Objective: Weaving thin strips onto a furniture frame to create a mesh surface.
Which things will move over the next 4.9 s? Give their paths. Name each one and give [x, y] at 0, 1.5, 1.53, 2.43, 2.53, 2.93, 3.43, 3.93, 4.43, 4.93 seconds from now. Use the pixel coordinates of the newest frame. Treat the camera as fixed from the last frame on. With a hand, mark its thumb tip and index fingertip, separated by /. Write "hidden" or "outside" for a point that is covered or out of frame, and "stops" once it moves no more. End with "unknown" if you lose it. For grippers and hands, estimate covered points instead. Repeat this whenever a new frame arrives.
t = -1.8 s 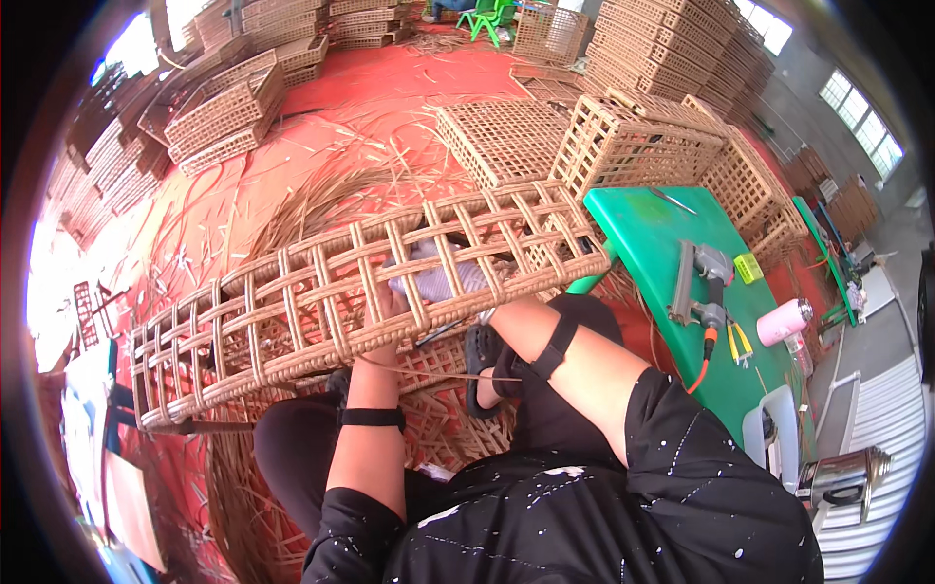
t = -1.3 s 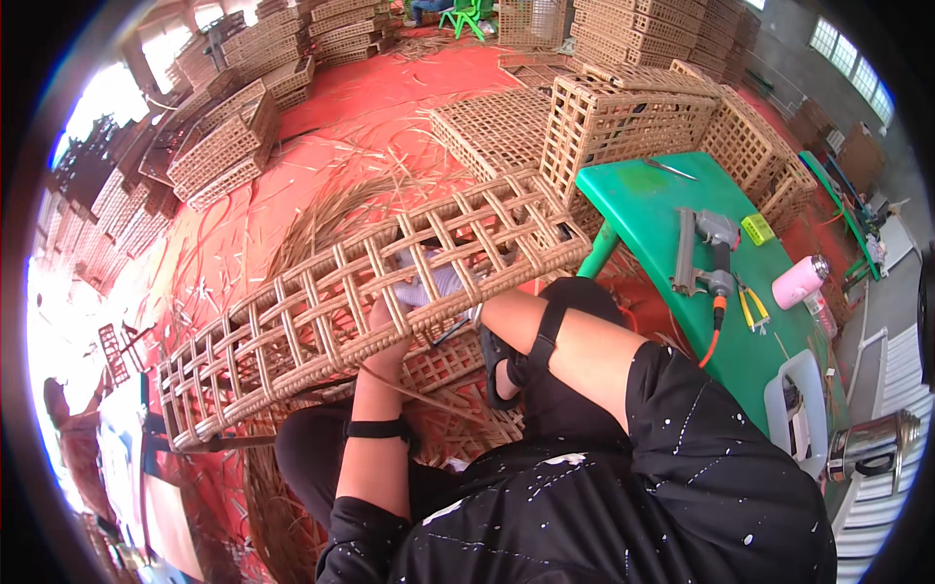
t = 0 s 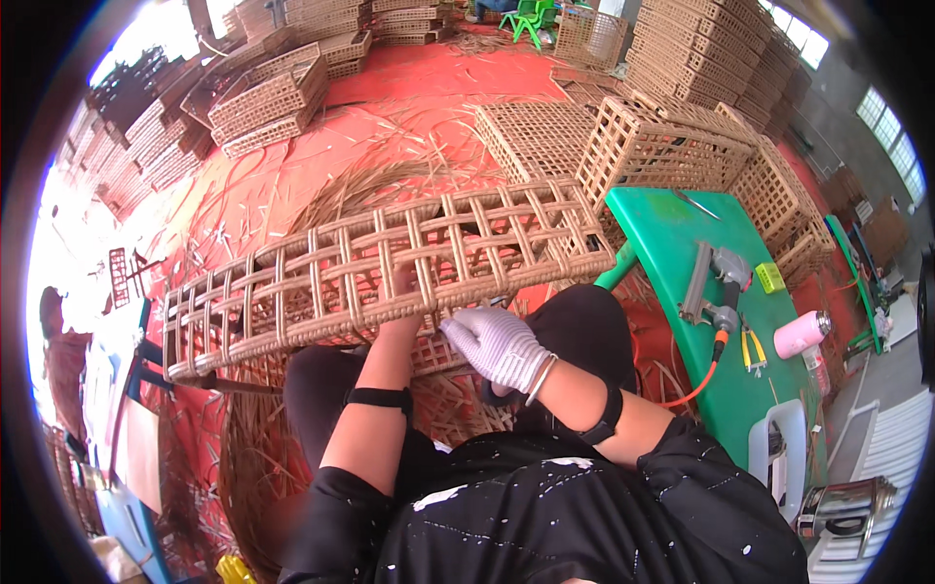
thin tan wicker strip: [437, 318] hidden hidden hidden hidden [434, 351] [424, 345] [397, 377] [399, 397] [389, 389]
left hand: [427, 271]/[418, 261] [425, 258]/[433, 260] [423, 258]/[433, 260] [433, 260]/[432, 248] [424, 255]/[430, 247] [427, 251]/[429, 243] [404, 254]/[407, 245] [394, 244]/[407, 238] [401, 251]/[414, 248] [413, 257]/[432, 249]
right hand: [445, 325]/[461, 342] [441, 285]/[448, 258] [438, 279]/[442, 255] [456, 311]/[456, 328] [457, 317]/[450, 339] [434, 388]/[441, 411] [448, 383]/[457, 366] [415, 262]/[417, 248] [430, 264]/[430, 259] [434, 256]/[444, 244]

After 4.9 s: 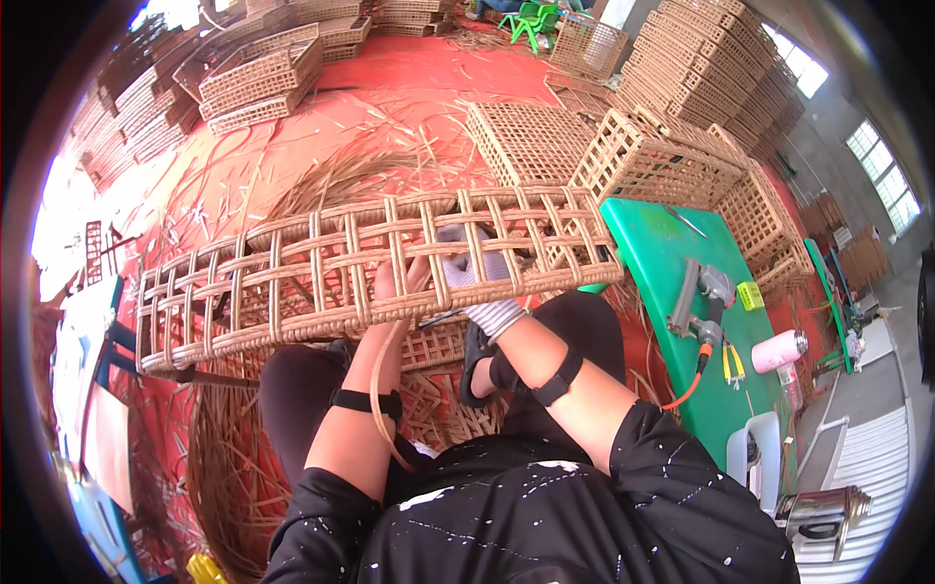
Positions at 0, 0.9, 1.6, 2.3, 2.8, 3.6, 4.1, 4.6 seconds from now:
woven wicker lattice frame: [380, 267] [389, 267] [364, 272] [358, 282] [352, 278] [372, 286] [387, 273] [386, 269]
thin tan wicker strip: [375, 387] [473, 416] [389, 367] [394, 382] [404, 364] hidden hidden [416, 344]
left hand: [406, 251]/[425, 243] [402, 253]/[418, 242] [421, 243]/[429, 251] [429, 238]/[444, 250] [434, 247]/[437, 242] [436, 264]/[430, 246] [435, 259]/[425, 245] [429, 251]/[426, 245]
right hand: [433, 251]/[444, 239] [420, 297]/[424, 304] [447, 256]/[445, 244] [441, 268]/[442, 250] [431, 275]/[438, 248] [456, 283]/[459, 271] [433, 317]/[431, 331] [419, 383]/[437, 386]

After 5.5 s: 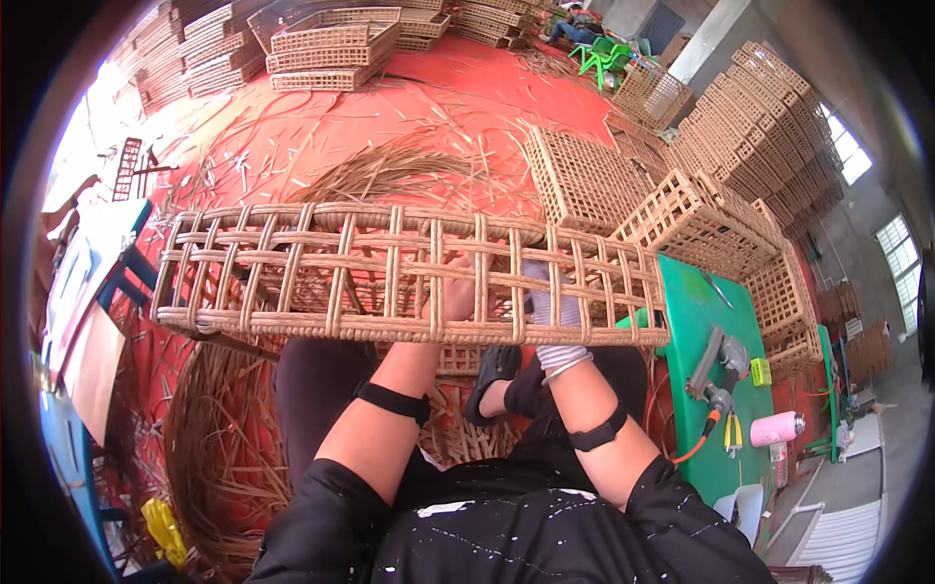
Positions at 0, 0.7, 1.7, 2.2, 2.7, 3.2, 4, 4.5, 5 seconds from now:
woven wicker lattice frame: [412, 277] [415, 274] [431, 290] [433, 287] [437, 289] [440, 289] [403, 277] [418, 276] [441, 283]
thin tan wicker strip: hidden hidden hidden hidden [506, 366] [467, 381] [464, 364] [462, 356] [450, 366]
left hand: [487, 259]/[491, 271] [490, 272]/[482, 250] [490, 279]/[488, 261] [478, 283]/[477, 262] [478, 269]/[484, 263] [481, 273]/[489, 273] [500, 257]/[507, 260] [487, 261]/[497, 256] [477, 288]/[472, 258]
right hand: [518, 273]/[517, 258] [485, 265]/[493, 251] [510, 289]/[510, 264] [508, 292]/[498, 288] [504, 389]/[494, 397] [461, 419]/[459, 424] [509, 287]/[512, 265] [488, 279]/[491, 262] [471, 268]/[470, 260]

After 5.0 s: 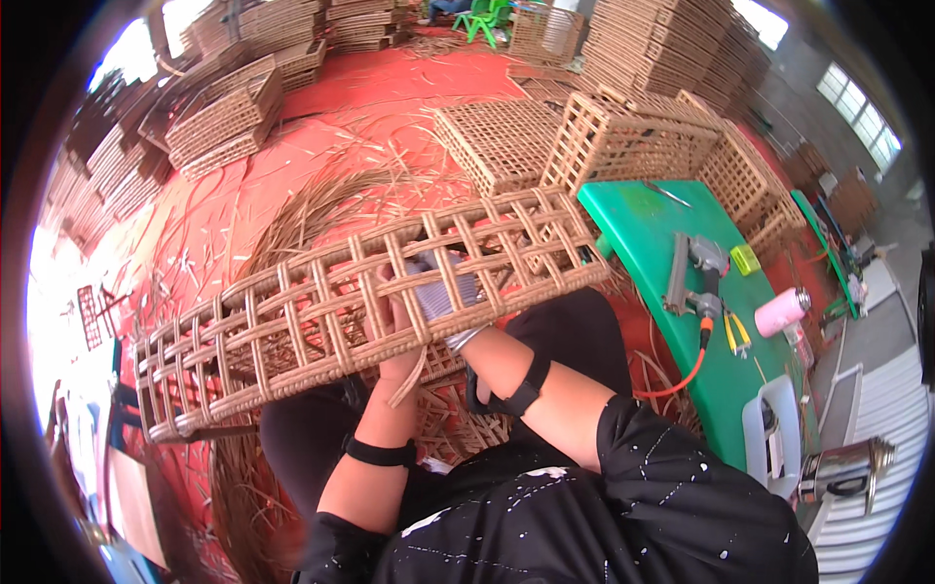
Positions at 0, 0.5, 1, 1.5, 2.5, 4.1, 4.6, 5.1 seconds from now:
woven wicker lattice frame: [371, 304] [387, 298] [387, 305] [390, 312] [385, 316] [347, 329] [328, 322] [341, 317]
thin tan wicker strip: [411, 377] [376, 384] [360, 385] [355, 390] hidden hidden hidden [462, 371]
left hand: [403, 295]/[389, 268] [386, 282]/[377, 262] [406, 266]/[393, 251] [407, 264]/[397, 258] [404, 277]/[402, 261] [440, 279]/[428, 261] [446, 272]/[429, 251] [419, 267]/[420, 251]
right hand: [393, 278]/[393, 270] [385, 275]/[384, 267] [407, 279]/[412, 269] [415, 291]/[411, 269] [424, 292]/[418, 265] [461, 290]/[455, 277] [472, 304]/[456, 311] [466, 385]/[471, 401]

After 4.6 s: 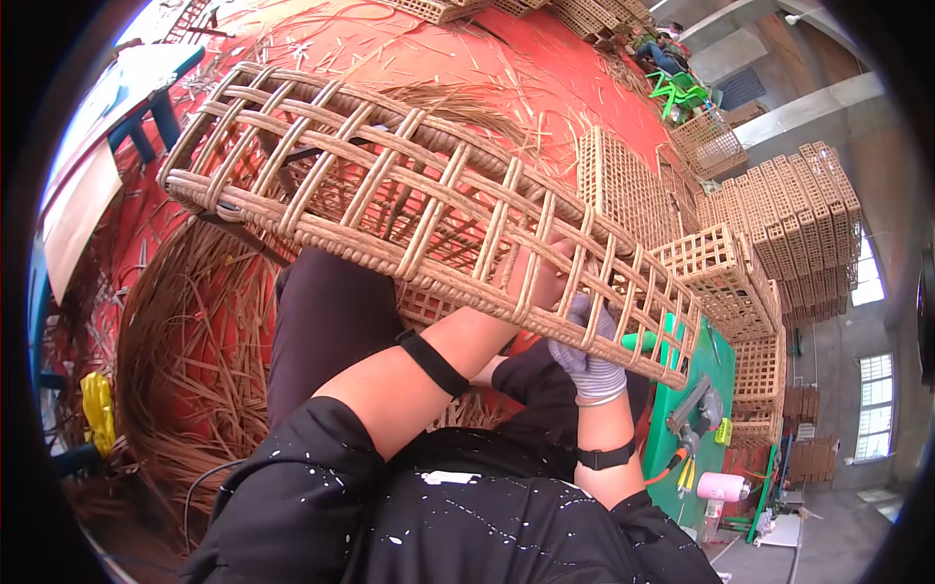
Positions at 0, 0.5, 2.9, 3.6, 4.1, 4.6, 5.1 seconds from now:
woven wicker lattice frame: [446, 216] [467, 225] [467, 246] [499, 264] [526, 263] [531, 263] [508, 260]
left hand: [584, 272]/[584, 245] [568, 250]/[575, 238] [562, 266]/[561, 245] [563, 265]/[554, 246] [546, 247]/[535, 233] [552, 240]/[550, 239] [555, 246]/[552, 240]
right hand: [588, 314]/[568, 307] [534, 370]/[516, 384] [548, 276]/[558, 253] [547, 288]/[559, 264] [558, 282]/[569, 264] [555, 279]/[566, 254] [577, 277]/[580, 259]

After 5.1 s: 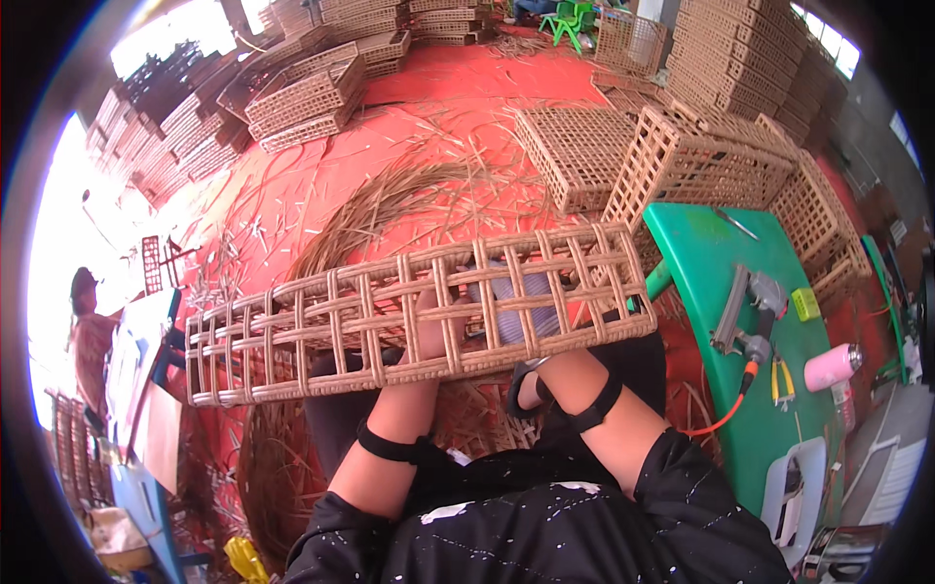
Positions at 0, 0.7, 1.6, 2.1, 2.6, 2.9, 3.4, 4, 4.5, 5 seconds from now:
woven wicker lattice frame: [418, 315] [383, 315] [387, 314] [410, 328] [433, 314] [433, 312] [440, 304] [436, 303] [430, 299] [428, 297]
left hand: [452, 276]/[453, 270] [467, 277]/[462, 265] [475, 284]/[468, 269] [470, 300]/[455, 283] [464, 305]/[472, 287] [459, 305]/[461, 287] [464, 325]/[465, 315] [439, 293]/[441, 286] [451, 296]/[455, 291] [466, 305]/[462, 311]
right hand: [481, 288]/[479, 269] [495, 292]/[494, 278] [536, 282]/[528, 276] [486, 326]/[481, 306] [498, 324]/[487, 348] [483, 301]/[478, 277] [475, 330]/[463, 303] [453, 321]/[450, 298] [470, 310]/[465, 309] [471, 327]/[471, 324]

